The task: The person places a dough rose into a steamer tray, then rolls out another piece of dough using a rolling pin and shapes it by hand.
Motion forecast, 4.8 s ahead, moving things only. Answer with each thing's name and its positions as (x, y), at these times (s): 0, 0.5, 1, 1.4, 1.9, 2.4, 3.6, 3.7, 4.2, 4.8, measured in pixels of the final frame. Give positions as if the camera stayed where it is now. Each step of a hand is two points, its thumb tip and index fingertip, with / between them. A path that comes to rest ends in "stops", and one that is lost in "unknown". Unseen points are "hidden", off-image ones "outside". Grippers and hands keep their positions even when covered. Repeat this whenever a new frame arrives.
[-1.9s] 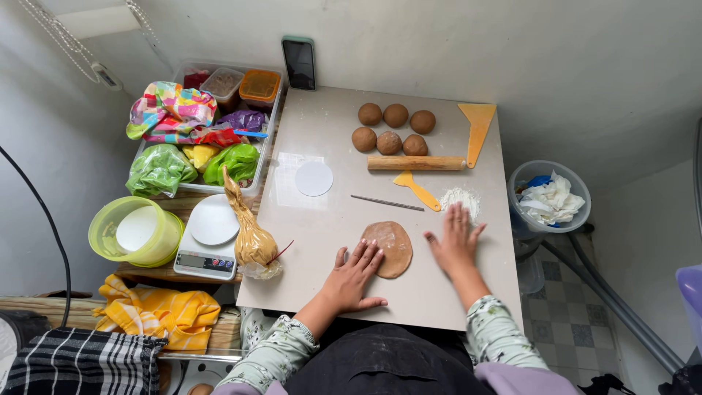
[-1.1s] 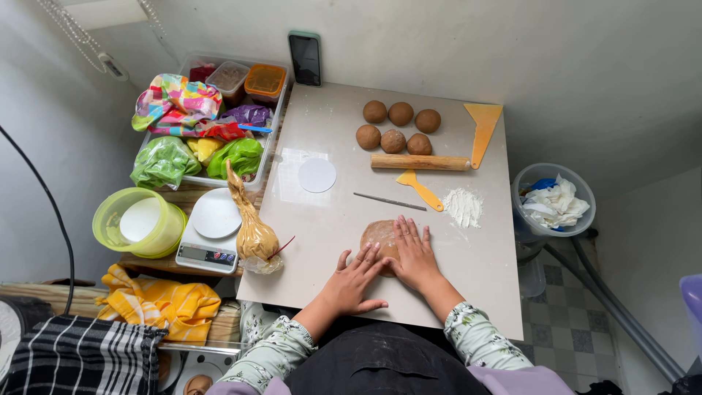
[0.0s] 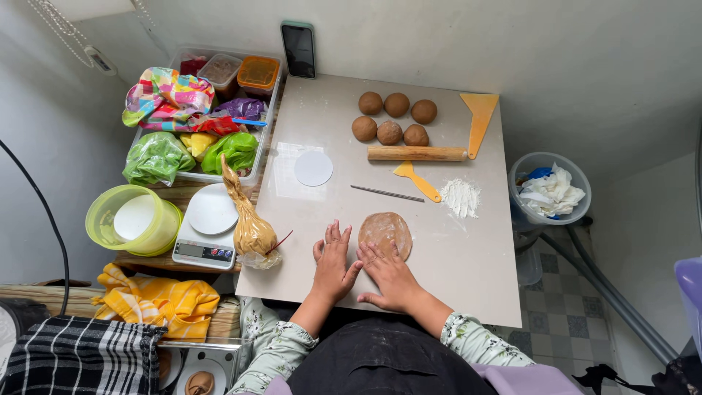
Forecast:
wooden rolling pin: (418, 154) (418, 154) (418, 154) (418, 154) (419, 155) (420, 160) (392, 227) (390, 227) (388, 206) (412, 227)
left hand: (364, 263)/(349, 228) (375, 273)/(360, 234) (388, 286)/(376, 241) (393, 309)/(397, 260) (396, 314)/(402, 263) (399, 303)/(402, 255) (357, 238)/(363, 219) (358, 237)/(362, 220) (362, 203)/(355, 189) (408, 205)/(398, 197)
right hand: (355, 304)/(356, 253) (359, 256)/(370, 218) (378, 259)/(398, 221) (385, 270)/(405, 234) (420, 169)/(425, 142) (427, 169)/(428, 152) (408, 237)/(415, 218) (407, 238)/(413, 221) (402, 221)/(413, 207) (415, 252)/(428, 244)

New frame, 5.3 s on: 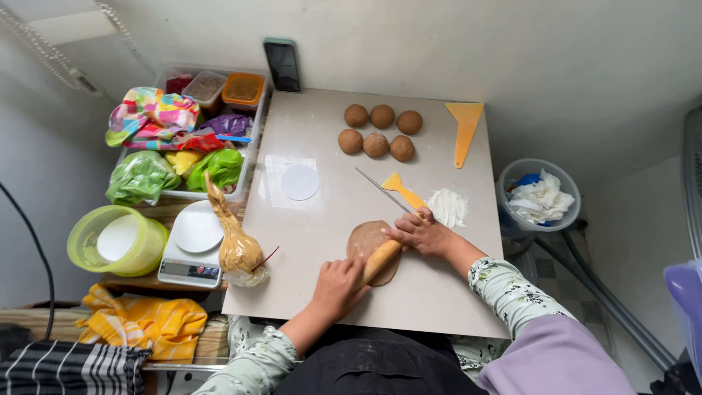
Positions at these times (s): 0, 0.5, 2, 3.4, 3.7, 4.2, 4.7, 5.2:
wooden rolling pin: (381, 259) (402, 270) (347, 243) (384, 229) (388, 231) (395, 262) (415, 275) (445, 153)
left hand: (367, 290)/(364, 259) (372, 310)/(399, 295) (344, 266)/(328, 255) (379, 290)/(356, 233) (378, 290)/(356, 234) (370, 291)/(362, 254) (368, 292)/(364, 253) (380, 287)/(359, 234)
right hand: (399, 249)/(386, 231) (424, 257)/(418, 252) (366, 231)/(363, 223) (392, 254)/(401, 236) (394, 251)/(406, 230) (401, 264)/(395, 251) (426, 277)/(423, 266) (444, 154)/(455, 142)

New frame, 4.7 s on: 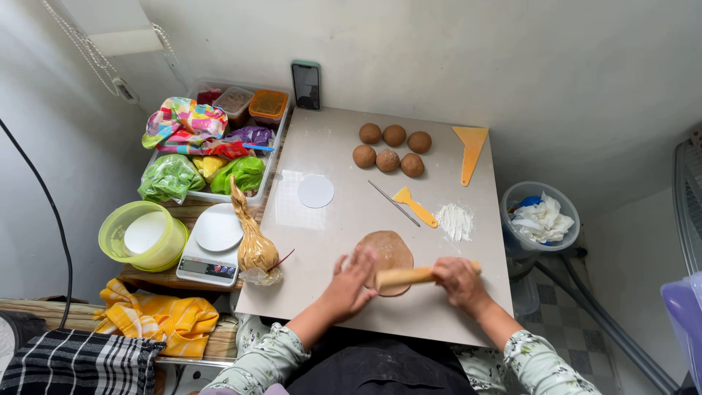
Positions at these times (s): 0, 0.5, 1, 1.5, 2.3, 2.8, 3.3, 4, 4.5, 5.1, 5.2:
wooden rolling pin: (427, 273) (452, 168) (447, 157) stops
left hand: (378, 294)/(375, 257) (389, 291)/(370, 240) (389, 284)/(370, 238) (378, 274)/(352, 233) (341, 264)/(329, 227) (339, 266)/(330, 227) (340, 266)/(331, 228) (343, 267)/(334, 228) (342, 267)/(333, 227) (344, 270)/(334, 227) (347, 272)/(336, 229)
right hand: (433, 283)/(430, 271) (450, 170)/(460, 159) (449, 171)/(467, 157) (433, 221)/(458, 202) (341, 285)/(347, 251) (343, 288)/(353, 249) (342, 296)/(343, 257) (348, 310)/(359, 261) (342, 294)/(355, 250) (342, 322)/(347, 266) (347, 320)/(349, 266)

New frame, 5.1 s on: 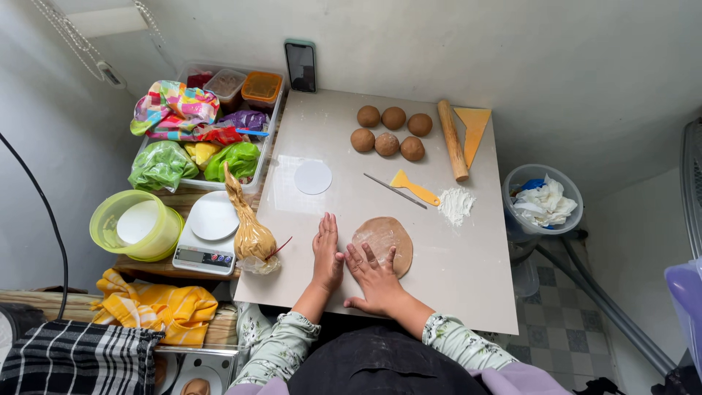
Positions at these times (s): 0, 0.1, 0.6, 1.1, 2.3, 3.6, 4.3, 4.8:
left hand: (342, 259)/(332, 215) (346, 261)/(334, 217) (385, 311)/(384, 256) (394, 319)/(396, 268) (390, 262)/(377, 221) (385, 257)/(367, 217) (382, 271)/(359, 227) (383, 278)/(358, 231)
right hand: (341, 311)/(345, 254) (345, 308)/(348, 254) (374, 270)/(391, 232) (378, 259)/(388, 227) (373, 244)/(378, 220) (380, 248)/(399, 218) (382, 267)/(402, 233) (378, 275)/(398, 240)

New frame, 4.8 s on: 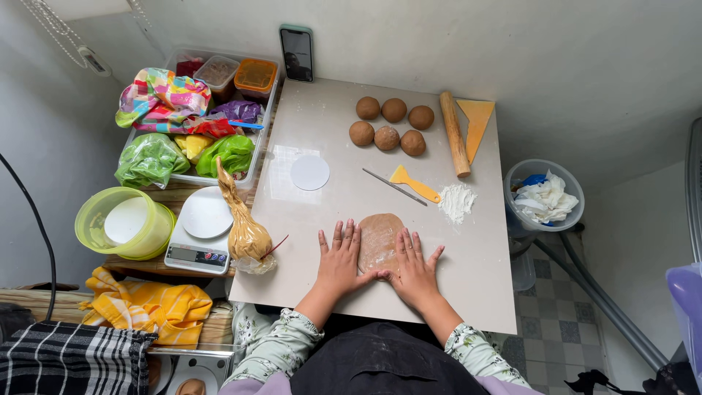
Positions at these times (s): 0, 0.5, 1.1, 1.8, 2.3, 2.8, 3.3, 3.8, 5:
thin metal rod: (395, 187) (395, 187) (395, 187) (395, 187) (395, 187) (395, 187) (395, 187) (395, 185) (386, 231)
left hand: (383, 276)/(358, 227) (388, 318)/(385, 263) (388, 317)/(384, 268) (387, 282)/(373, 239) (384, 273)/(367, 226) (388, 270)/(375, 219) (388, 272)/(379, 218) (368, 244)/(345, 204) (378, 254)/(370, 215)
right hand: (378, 272)/(398, 236) (377, 295)/(387, 256) (384, 296)/(388, 260) (387, 260)/(397, 231) (371, 252)/(381, 218) (368, 247)/(382, 213) (368, 249)/(385, 213) (417, 202)/(426, 195) (390, 265)/(402, 237)

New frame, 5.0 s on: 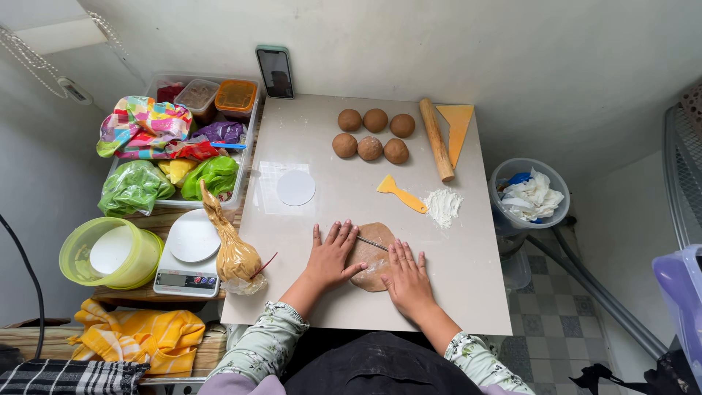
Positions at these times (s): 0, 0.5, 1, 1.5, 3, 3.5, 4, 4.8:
thin metal rod: (374, 244) (382, 234) (384, 226) (383, 220) (385, 266) (392, 266) (402, 268) (372, 269)
left hand: (367, 267)/(357, 228) (374, 247)/(365, 211) (381, 227)/(369, 195) (360, 217)/(368, 200) (385, 301)/(377, 273) (403, 322)/(388, 275) (412, 336)/(403, 284) (354, 277)/(351, 249)
right hand: (381, 277)/(391, 248) (379, 258)/(403, 228) (388, 231)/(408, 207) (404, 226)/(412, 230) (409, 255)/(385, 242) (410, 274)/(388, 248) (415, 266)/(405, 255) (392, 271)/(388, 260)

